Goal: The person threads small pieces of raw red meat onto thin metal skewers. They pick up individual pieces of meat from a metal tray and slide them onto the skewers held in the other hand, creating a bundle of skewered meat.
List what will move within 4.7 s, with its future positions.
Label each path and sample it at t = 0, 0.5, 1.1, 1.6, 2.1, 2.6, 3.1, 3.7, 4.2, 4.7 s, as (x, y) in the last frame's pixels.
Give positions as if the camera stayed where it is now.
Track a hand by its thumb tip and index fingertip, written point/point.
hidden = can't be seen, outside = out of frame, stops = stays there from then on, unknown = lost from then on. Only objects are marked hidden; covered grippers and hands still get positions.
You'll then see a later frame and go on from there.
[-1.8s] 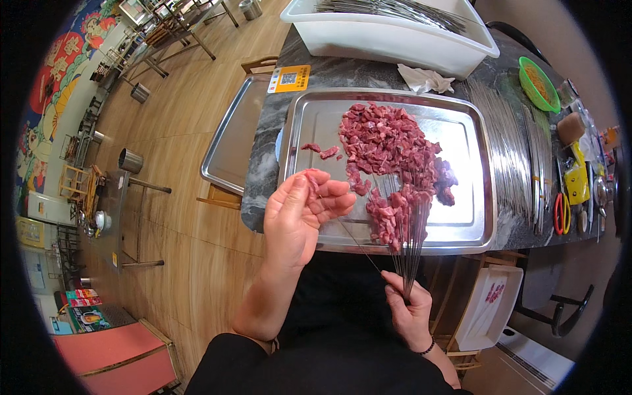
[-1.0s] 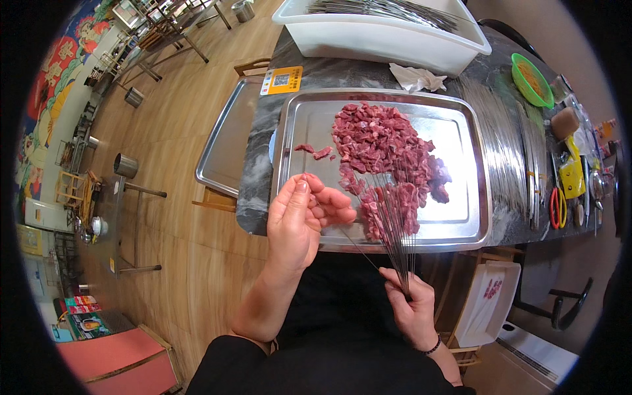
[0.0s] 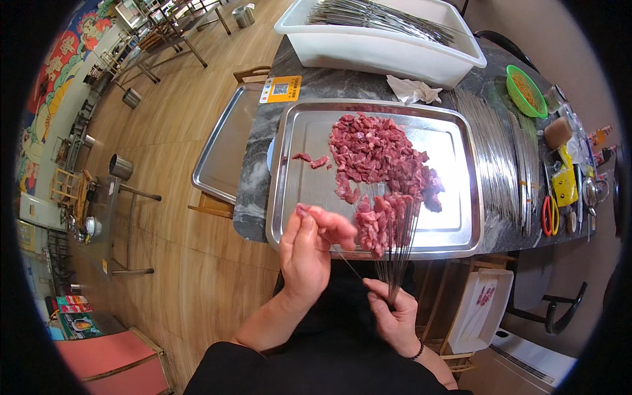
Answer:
bundle of metal skewers with meat: (394, 242) (400, 238) (396, 233) (398, 230) (403, 231) (398, 234) (418, 233) (409, 239) (422, 238) (406, 239)
single thin metal skewer: (343, 257) (348, 245) (354, 247) (354, 248) (349, 241) (347, 246) (372, 247) (366, 249) (382, 248) (360, 251)
thin strip of raw meat: (302, 209) (315, 206) (322, 211) (325, 212) (327, 215) (319, 217) (340, 229) (359, 238) (376, 237) (352, 242)
small chunk of raw meat: hidden hidden hidden hidden hidden hidden (344, 185) (344, 185) (330, 188) (315, 190)
left hand: (296, 212)/(326, 215) (294, 187)/(315, 184) (312, 193)/(316, 187) (317, 195)/(326, 195) (315, 194)/(316, 190) (302, 191)/(310, 196) (369, 242)/(364, 233) (323, 183)/(331, 185) (348, 204)/(336, 198) (310, 196)/(321, 193)
right hand: (372, 298)/(367, 282) (379, 294)/(375, 276) (380, 285)/(376, 272) (378, 283)/(375, 270) (381, 287)/(377, 273) (381, 289)/(376, 274) (386, 287)/(383, 271) (392, 288)/(388, 272) (400, 292)/(398, 276) (388, 292)/(384, 275)

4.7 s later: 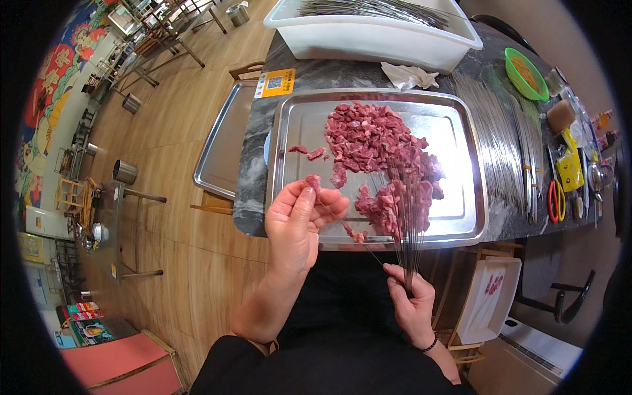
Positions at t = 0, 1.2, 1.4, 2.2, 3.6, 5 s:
bundle of metal skewers with meat: (409, 229) (405, 229) (402, 229) (425, 222) (397, 216) (433, 224)
single thin metal skewer: (361, 243) (355, 243) (352, 245) (384, 234) (352, 236) (396, 231)
thin strip of raw meat: (354, 234) (350, 234) (345, 236) (382, 228) (349, 230) hidden
small chunk of raw meat: (313, 183) (314, 197) (306, 199) (374, 215) (338, 219) hidden
small chunk of raw meat: (339, 177) (339, 177) (339, 177) hidden (314, 202) hidden
left hand: (308, 189)/(319, 185) (296, 185)/(318, 179) (288, 188)/(310, 187) (339, 179)/(334, 170) (297, 185)/(317, 184) (347, 191)/(346, 184)
right hand: (393, 284)/(388, 266) (383, 286)/(379, 270) (382, 284)/(378, 269) (397, 279)/(394, 264) (377, 275)/(373, 261) (410, 275)/(407, 259)

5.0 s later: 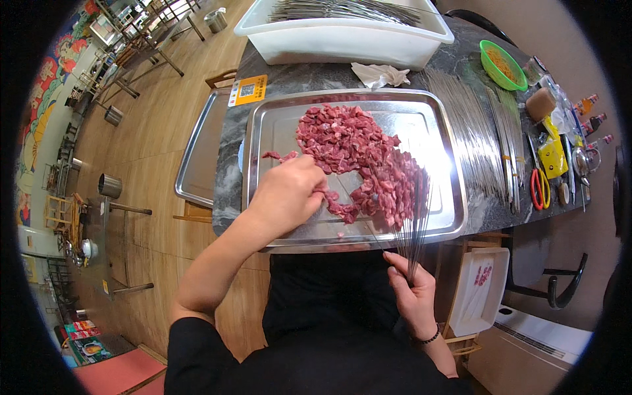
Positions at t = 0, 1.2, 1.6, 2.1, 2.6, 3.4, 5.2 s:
bundle of metal skewers with meat: (410, 219) (397, 216) (392, 220) (405, 219) (399, 220) (392, 220) (386, 220)
single thin metal skewer: (373, 229) (346, 228) (343, 230) (364, 228) (357, 231) (345, 230) (343, 233)
pink piece of raw meat: hidden (312, 193) (291, 181) (285, 175) (279, 170) stops
left hand: (320, 193)/(318, 186) (315, 229)/(309, 210) (287, 179)/(292, 183) (311, 187)/(313, 178) (272, 173)/(275, 164) (296, 173)/(313, 177) (297, 177)/(305, 177)
right hand: (391, 272)/(386, 256) (365, 274)/(363, 256) (375, 278)/(370, 260) (383, 276)/(381, 258) (381, 278)/(377, 259) (378, 276)/(373, 255) (375, 275)/(369, 256)

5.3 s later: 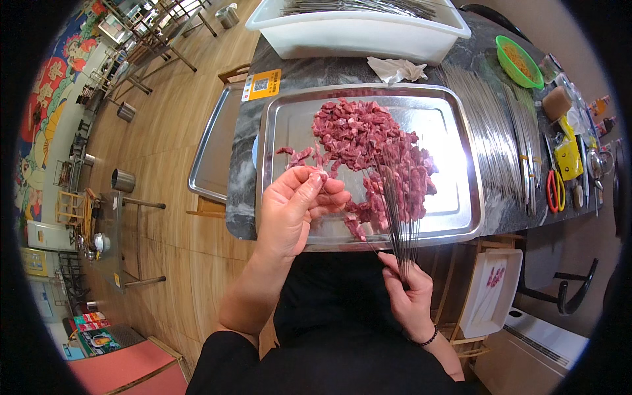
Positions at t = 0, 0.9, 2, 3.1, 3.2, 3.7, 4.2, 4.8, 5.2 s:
bundle of metal skewers with meat: (400, 219) (393, 212) (413, 216) (398, 224) (395, 222) (425, 211) (406, 217) (403, 217) (400, 221)
single thin metal skewer: (357, 231) (344, 228) (365, 224) (350, 246) (345, 242) (382, 221) (359, 232) (354, 235) (350, 240)
fatty piece of raw meat: (320, 175) (331, 193) hidden hidden hidden hidden hidden hidden hidden
small piece of raw meat: hidden hidden (324, 178) (317, 224) (311, 209) (376, 209) (353, 224) (349, 228) (346, 232)
small piece of raw meat: hidden hidden hidden hidden hidden hidden (318, 180) (312, 182) (300, 184)
left hand: (311, 175)/(320, 175) (322, 191)/(341, 192) (320, 168)/(317, 169) (310, 214)/(317, 216) (319, 216)/(327, 218) (333, 165)/(330, 156) (314, 179)/(318, 175) (298, 189)/(315, 189) (296, 193)/(306, 190)
right hand: (389, 274)/(383, 255) (367, 272)/(362, 252) (398, 273)/(393, 256) (390, 281)/(381, 261) (386, 280)/(377, 260) (401, 268)/(399, 250) (393, 275)/(388, 256) (386, 276)/(382, 258) (384, 280)/(379, 262)

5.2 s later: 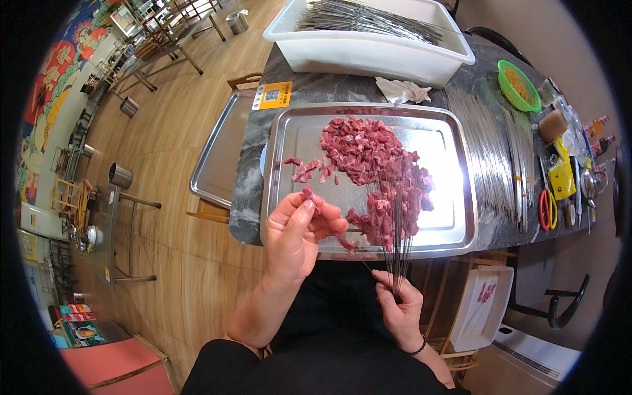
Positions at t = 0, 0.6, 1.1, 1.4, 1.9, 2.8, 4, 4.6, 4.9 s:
bundle of metal skewers with meat: (397, 233) (394, 233) (388, 235) (421, 222) (405, 227) (402, 219) (401, 225) (394, 235) (425, 225)
single thin metal skewer: (351, 249) (346, 250) (343, 254) (383, 232) (364, 240) (359, 224) (360, 239) (344, 231) (387, 232)
small piece of raw meat: (307, 194) (315, 213) (327, 242) hidden hidden hidden hidden hidden hidden
fatty piece of raw meat: (326, 171) (326, 171) (326, 171) (326, 171) (326, 171) (326, 171) (327, 188) (346, 227) (382, 216)
left hand: (302, 202)/(312, 200) (295, 201)/(313, 199) (319, 224)/(336, 225) (335, 172)/(325, 164) (326, 170)/(333, 176) (345, 197)/(363, 192) (319, 185)/(327, 187) (341, 234)/(350, 228) (343, 208)/(346, 202)
right hand: (380, 289)/(376, 272) (377, 288)/(373, 272) (372, 287)/(368, 271) (392, 278)/(390, 261) (389, 281)/(385, 263) (378, 280)/(378, 257) (391, 285)/(386, 262) (373, 286)/(370, 266) (397, 281)/(396, 261)

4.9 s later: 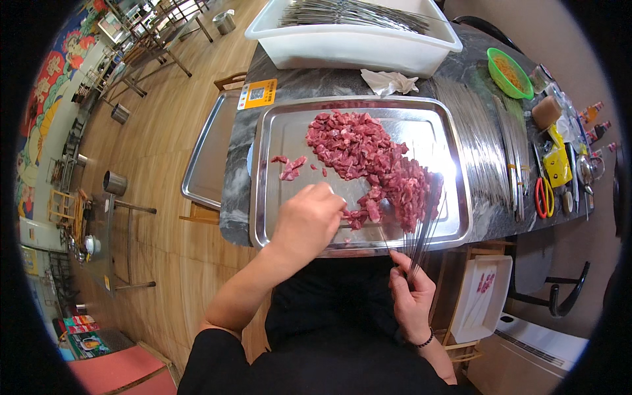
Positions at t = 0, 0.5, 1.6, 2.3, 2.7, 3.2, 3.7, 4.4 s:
bundle of metal skewers with meat: (418, 219) (393, 227) (408, 214) (392, 228) (412, 225) (403, 230) (393, 223) (382, 221)
single thin metal skewer: (379, 227) (353, 241) (366, 225) (352, 242) (374, 236) (362, 243) (352, 240) (338, 242)
fatty piece of raw meat: (373, 211) (345, 230) (360, 216) (348, 237) (371, 230) (357, 237) (348, 235) (335, 237)
dark red piece of raw meat: hidden hidden (333, 204) (313, 189) hidden hidden hidden hidden
left hand: (333, 205)/(336, 198) (306, 185)/(316, 187) (333, 217)/(328, 207) (309, 190)/(317, 191) (327, 195)/(329, 187) (310, 181)/(312, 177) (312, 188)/(313, 177) (298, 201)/(306, 199)
right hand: (391, 276)/(390, 257) (384, 284)/(377, 263) (380, 275)/(378, 254) (384, 285)/(377, 264) (395, 283)/(392, 264) (390, 286)/(384, 267) (386, 282)/(377, 261) (367, 280)/(361, 262)

